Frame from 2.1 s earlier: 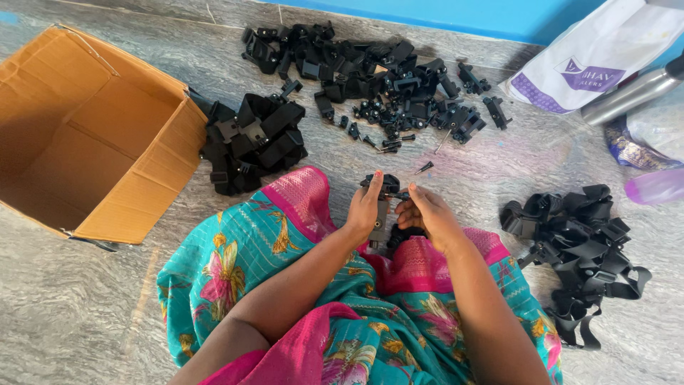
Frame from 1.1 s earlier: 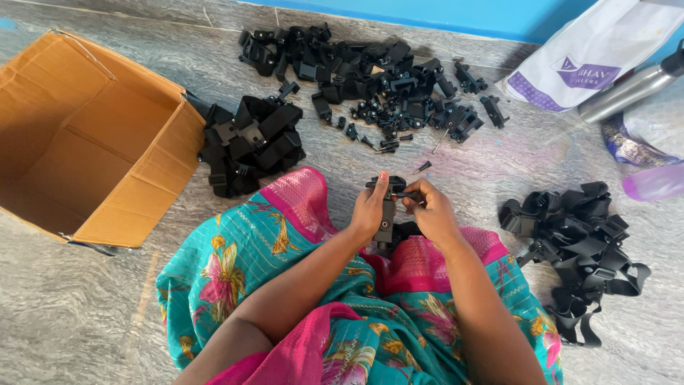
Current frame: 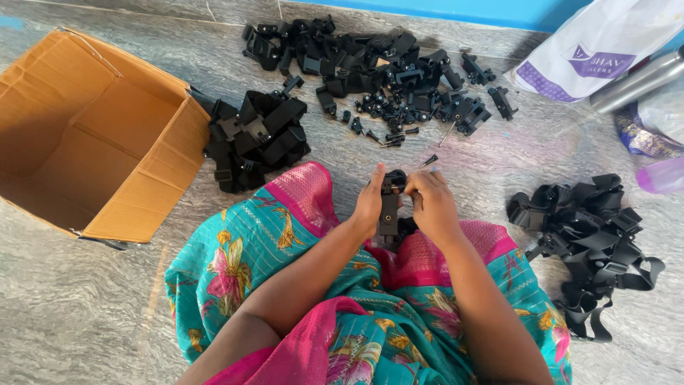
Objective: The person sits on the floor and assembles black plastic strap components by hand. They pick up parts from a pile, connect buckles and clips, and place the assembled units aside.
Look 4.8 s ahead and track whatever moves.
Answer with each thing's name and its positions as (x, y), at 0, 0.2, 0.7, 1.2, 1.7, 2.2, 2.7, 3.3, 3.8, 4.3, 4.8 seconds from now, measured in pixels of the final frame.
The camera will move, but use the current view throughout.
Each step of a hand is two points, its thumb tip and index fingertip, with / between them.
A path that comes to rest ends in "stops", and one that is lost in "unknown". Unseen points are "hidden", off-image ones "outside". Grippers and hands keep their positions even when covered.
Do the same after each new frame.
black plastic phone clamp: (389, 211) (381, 207) (387, 209) (389, 203) (400, 196) (404, 199) (410, 195) (410, 195) (410, 191) (375, 174) (368, 175)
black strap with mount: (393, 180) (388, 178) (381, 176) (372, 170) (379, 171) (367, 168) (379, 167) (322, 173) (267, 179) stops
black thumb screw: (407, 189) (429, 187) (410, 187) (412, 187) hidden hidden hidden hidden hidden hidden hidden
left hand: (378, 168)/(394, 186) (370, 162)/(386, 185) (383, 168)/(392, 180) (370, 164)/(392, 178) (378, 170)/(404, 174) (371, 170)/(390, 174) (391, 178)/(395, 185) (263, 106)/(268, 105) (414, 205)/(410, 170) (358, 148)/(376, 156) (344, 143)/(363, 164)
right hand: (417, 194)/(415, 191) (432, 188)/(429, 188) (409, 187)/(414, 185) (406, 191)/(403, 185) (386, 202)/(397, 185) (393, 200)/(404, 184) (404, 188)/(417, 181) (411, 179)/(417, 181) (408, 177)/(412, 177) (400, 185)/(398, 190) (378, 192)/(381, 199)

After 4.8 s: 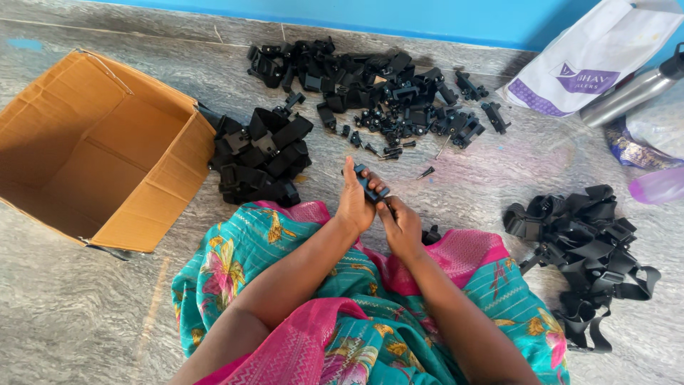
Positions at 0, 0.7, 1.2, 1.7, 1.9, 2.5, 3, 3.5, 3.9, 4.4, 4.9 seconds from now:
black plastic phone clamp: (369, 186) (334, 165) (362, 175) (428, 183) (457, 185) (484, 148) stops
black strap with mount: (430, 236) (430, 236) (430, 236) (430, 236) (430, 236) (432, 223) (430, 228) (400, 243) (415, 214) (424, 237) (412, 230)
left hand: (346, 157)/(364, 177) (344, 154)/(334, 156) (374, 178)/(369, 181) (400, 206)/(402, 202) (407, 225)/(415, 217) (422, 244)/(415, 241) (426, 248)/(418, 238) (417, 268)/(411, 259) (401, 247)/(389, 208) (403, 249)/(412, 231) (381, 230)/(378, 194)
right hand: (379, 204)/(382, 210) (386, 216)/(386, 207) (382, 203)/(388, 197) (423, 185)/(422, 194) (454, 179)/(454, 191) (457, 170)/(469, 170) (439, 175)/(442, 176) (398, 238)/(410, 221) (419, 218)/(423, 210) (454, 214)/(438, 214) (436, 215)/(426, 223)

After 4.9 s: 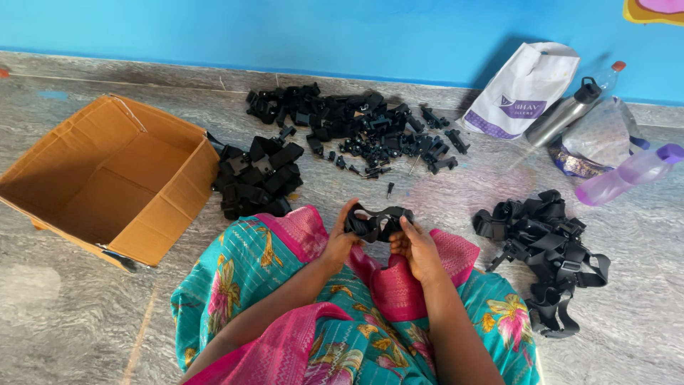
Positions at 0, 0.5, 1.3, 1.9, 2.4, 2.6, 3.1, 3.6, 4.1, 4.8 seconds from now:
black strap with mount: (377, 224) (377, 231) (374, 237) (277, 144) hidden hidden hidden hidden hidden hidden
left hand: (359, 237)/(354, 205) (370, 231)/(369, 230) (377, 239)/(370, 234) (274, 153)/(267, 148) (285, 210)/(275, 194) (328, 241)/(329, 221) (366, 316)/(379, 289) (366, 331)/(367, 328) (375, 326)/(370, 322) (378, 323)/(372, 317)
right hand: (405, 220)/(399, 228) (415, 220)/(401, 222) (379, 238)/(385, 229) (382, 242)/(382, 239) (422, 227)/(421, 221) (502, 199)/(498, 196) (522, 234)/(546, 219) (520, 258)/(536, 251) (501, 257)/(499, 256) (536, 255)/(550, 262)

